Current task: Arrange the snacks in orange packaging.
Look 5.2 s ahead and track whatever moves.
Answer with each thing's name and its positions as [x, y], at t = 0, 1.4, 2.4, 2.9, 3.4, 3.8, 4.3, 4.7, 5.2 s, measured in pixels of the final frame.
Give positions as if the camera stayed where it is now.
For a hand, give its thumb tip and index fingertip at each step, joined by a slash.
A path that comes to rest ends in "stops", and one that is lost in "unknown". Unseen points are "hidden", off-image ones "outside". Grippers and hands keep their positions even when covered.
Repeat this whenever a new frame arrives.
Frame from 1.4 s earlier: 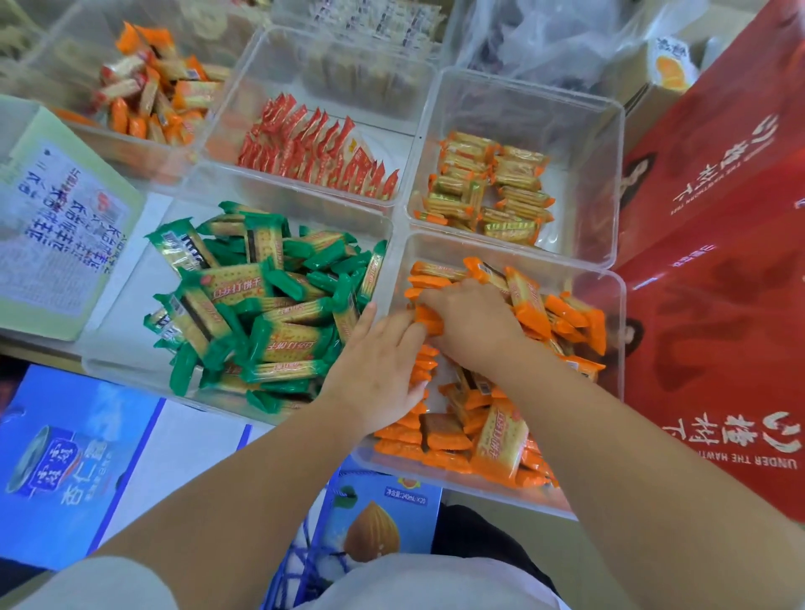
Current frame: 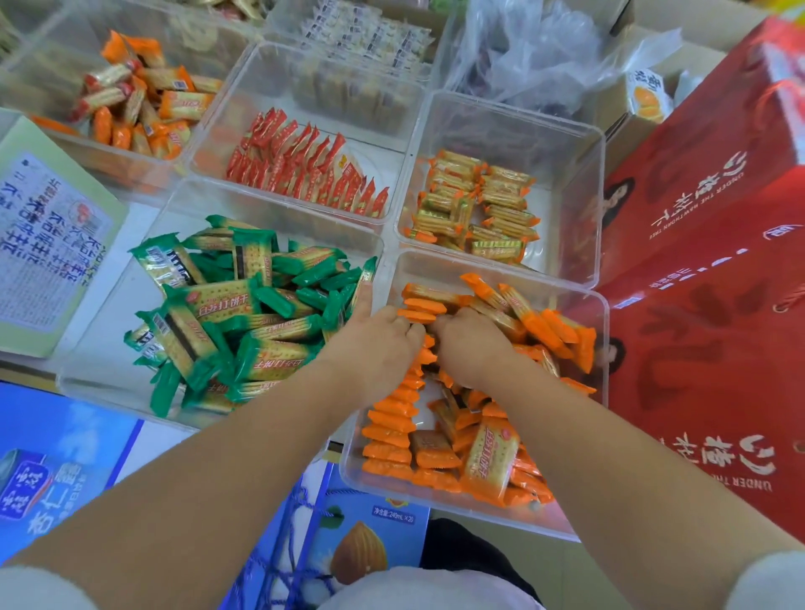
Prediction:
orange cracker packet: hidden hidden hidden hidden hidden hidden [437, 275] [416, 281] [426, 283]
left hand: [392, 343]/[408, 327] [398, 334]/[442, 304] [423, 380]/[420, 326] [434, 369]/[437, 309] [425, 366]/[421, 315] [417, 366]/[416, 322] [418, 364]/[418, 320] [396, 354]/[405, 312] [387, 354]/[394, 301]
right hand: [444, 342]/[441, 341] [453, 337]/[432, 329] [421, 308]/[428, 315] [447, 321]/[456, 298] [450, 330]/[452, 308] [467, 312]/[455, 306] [433, 278]/[437, 265] [423, 297]/[420, 281] [418, 289]/[426, 291]

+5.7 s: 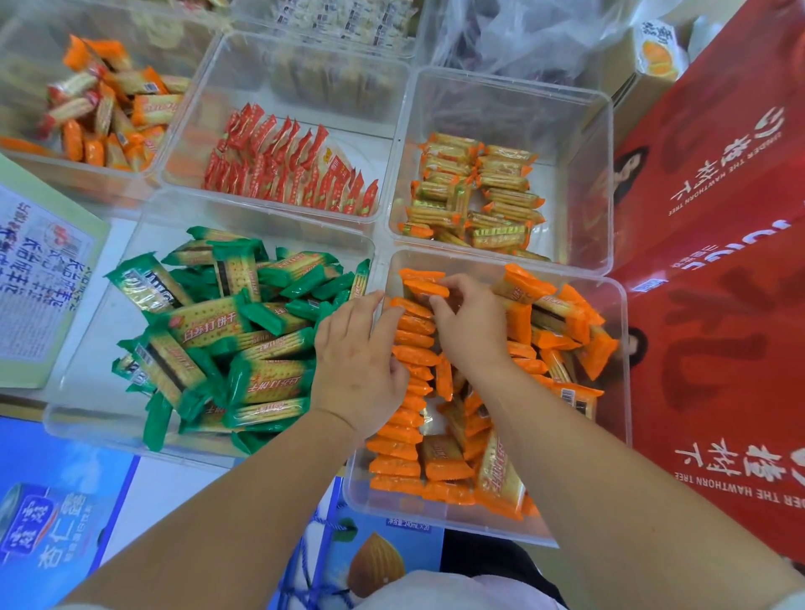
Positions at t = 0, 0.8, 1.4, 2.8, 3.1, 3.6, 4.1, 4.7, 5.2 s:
left hand: [390, 362]/[393, 312] [388, 364]/[393, 315] [392, 364]/[397, 316] [392, 476]/[368, 384] [390, 457]/[370, 360] [360, 452]/[347, 369] [350, 450]/[346, 382] [355, 461]/[352, 392] [444, 491]/[429, 434]
right hand: [435, 292]/[435, 283] [422, 287]/[433, 288] [420, 300]/[407, 302] [418, 289]/[410, 310] [410, 314]/[409, 296] [422, 370]/[393, 390] [434, 322]/[406, 366] [448, 398]/[450, 359] [425, 404]/[434, 364]

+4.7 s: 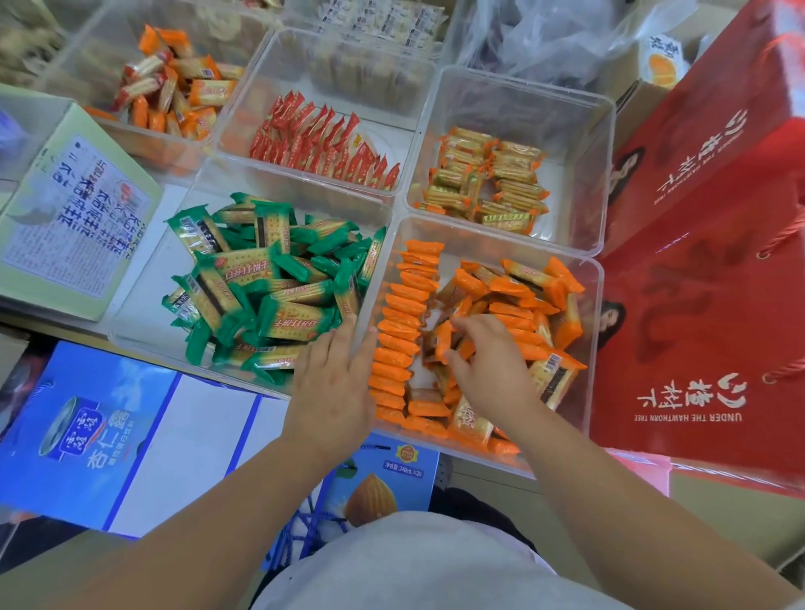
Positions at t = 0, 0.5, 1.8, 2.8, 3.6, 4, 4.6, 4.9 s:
orange cracker packet with red lettering: [472, 418] hidden hidden [476, 398] [466, 395] [460, 376] [465, 374] [456, 361]
orange cracker packet with barcode: [550, 375] [550, 375] [550, 375] [567, 381] [555, 357] [555, 344] stops
left hand: [362, 393]/[365, 336] [436, 424]/[428, 381] [437, 429]/[424, 396] [445, 425]/[442, 392] [444, 424]/[438, 394] [443, 422]/[436, 400] [443, 421]/[441, 397] [441, 423]/[443, 405]
right hand: [447, 349]/[451, 317] [426, 355]/[437, 323] [442, 398]/[432, 381] [466, 425]/[464, 366] [457, 428]/[452, 371] [463, 390]/[453, 342] [465, 391]/[449, 337] [448, 371]/[453, 321]

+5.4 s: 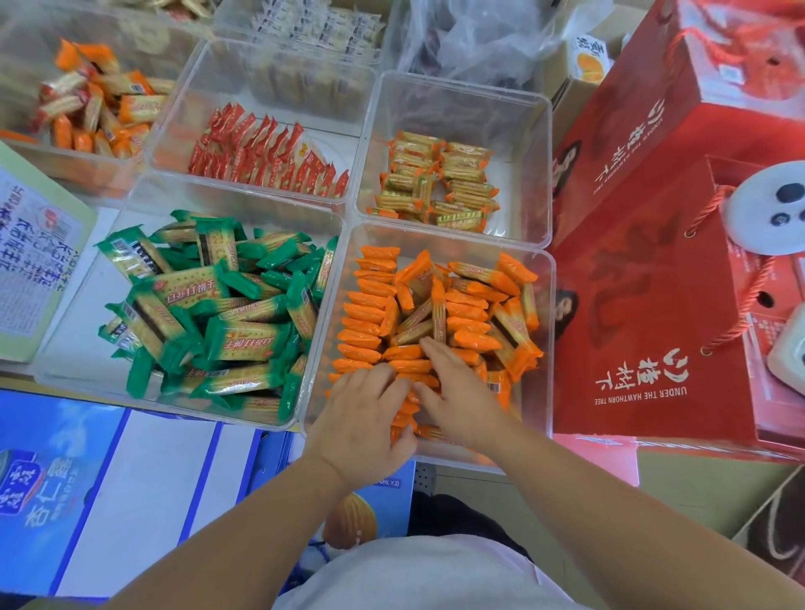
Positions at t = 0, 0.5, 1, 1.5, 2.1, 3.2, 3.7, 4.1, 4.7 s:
left hand: [410, 428]/[407, 394] [365, 402]/[348, 354] [347, 382]/[307, 324] [327, 379]/[308, 331] [407, 411]/[416, 389] [359, 410]/[343, 352] [398, 370]/[391, 328] [389, 369]/[379, 337] [384, 324]/[401, 285]
right hand: [413, 382]/[421, 334] [406, 340]/[418, 343] [403, 333]/[423, 350] [407, 332]/[427, 343] [407, 346]/[399, 346] [400, 364]/[398, 399] [425, 313]/[420, 305] [424, 312]/[418, 305] [437, 335]/[429, 310]

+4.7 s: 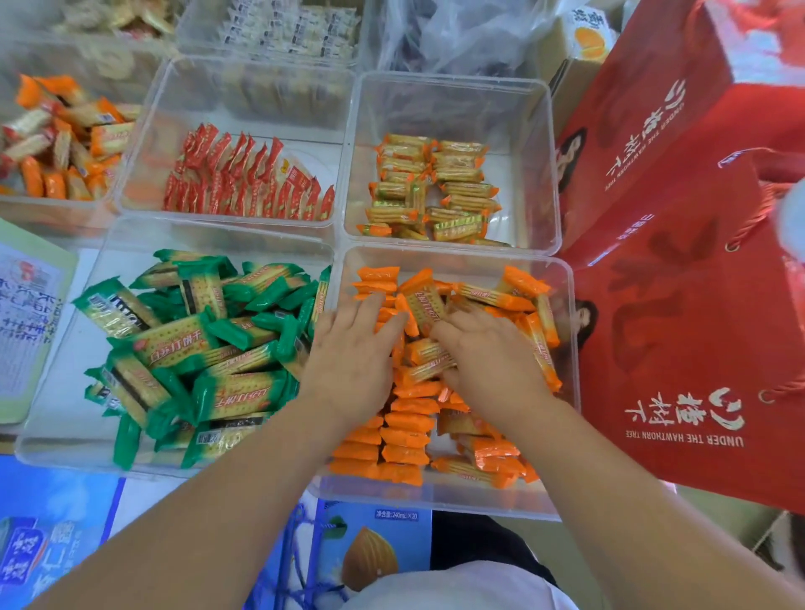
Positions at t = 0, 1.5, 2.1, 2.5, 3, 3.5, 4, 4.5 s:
orange cracker packet with dark stripe: [425, 369] [328, 338] [319, 386] [317, 379] [414, 300] [431, 315] [414, 321] [416, 344]
orange cracker packet: [425, 350] [439, 311] [408, 345] [410, 345] [413, 349] stops
left hand: [386, 357]/[400, 311] [302, 335]/[314, 326] [292, 392]/[304, 375] [293, 377]/[299, 368] [423, 312]/[428, 252] [438, 331]/[431, 302] [413, 342]/[416, 298] [406, 342]/[414, 310]
right hand: [445, 364]/[433, 337] [447, 333]/[444, 290] [425, 356]/[407, 326] [420, 357]/[407, 333] [419, 367]/[410, 338] [441, 351]/[440, 347] [433, 265]/[436, 264] [440, 304]/[443, 288]

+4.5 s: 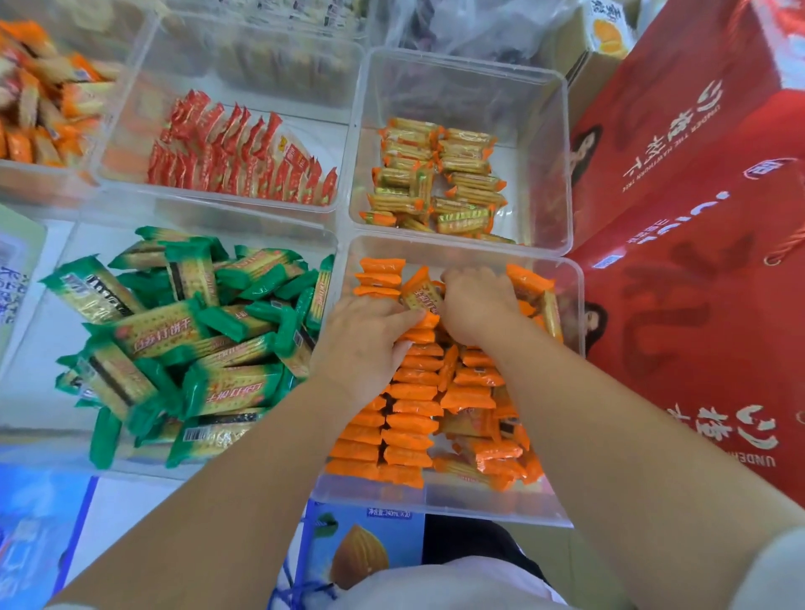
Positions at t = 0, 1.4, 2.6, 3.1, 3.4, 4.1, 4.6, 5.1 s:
orange cracker packet: hidden hidden hidden [473, 273] [416, 273] [422, 279] [427, 272] [432, 274]
orange cracker packet: [423, 294] [436, 303] [421, 320] stops
left hand: [410, 339]/[419, 306] [406, 339]/[405, 319] [380, 368]/[358, 311] [381, 367]/[360, 311] [380, 366]/[358, 313] [380, 366]/[358, 314] [378, 367]/[358, 319] [394, 374]/[383, 327]
right hand: [443, 300]/[446, 283] [452, 309]/[427, 279] [474, 289]/[477, 269] [487, 283]/[493, 275] [430, 275]/[433, 267] [438, 305]/[438, 265] [433, 311]/[434, 297] [435, 381]/[457, 327]

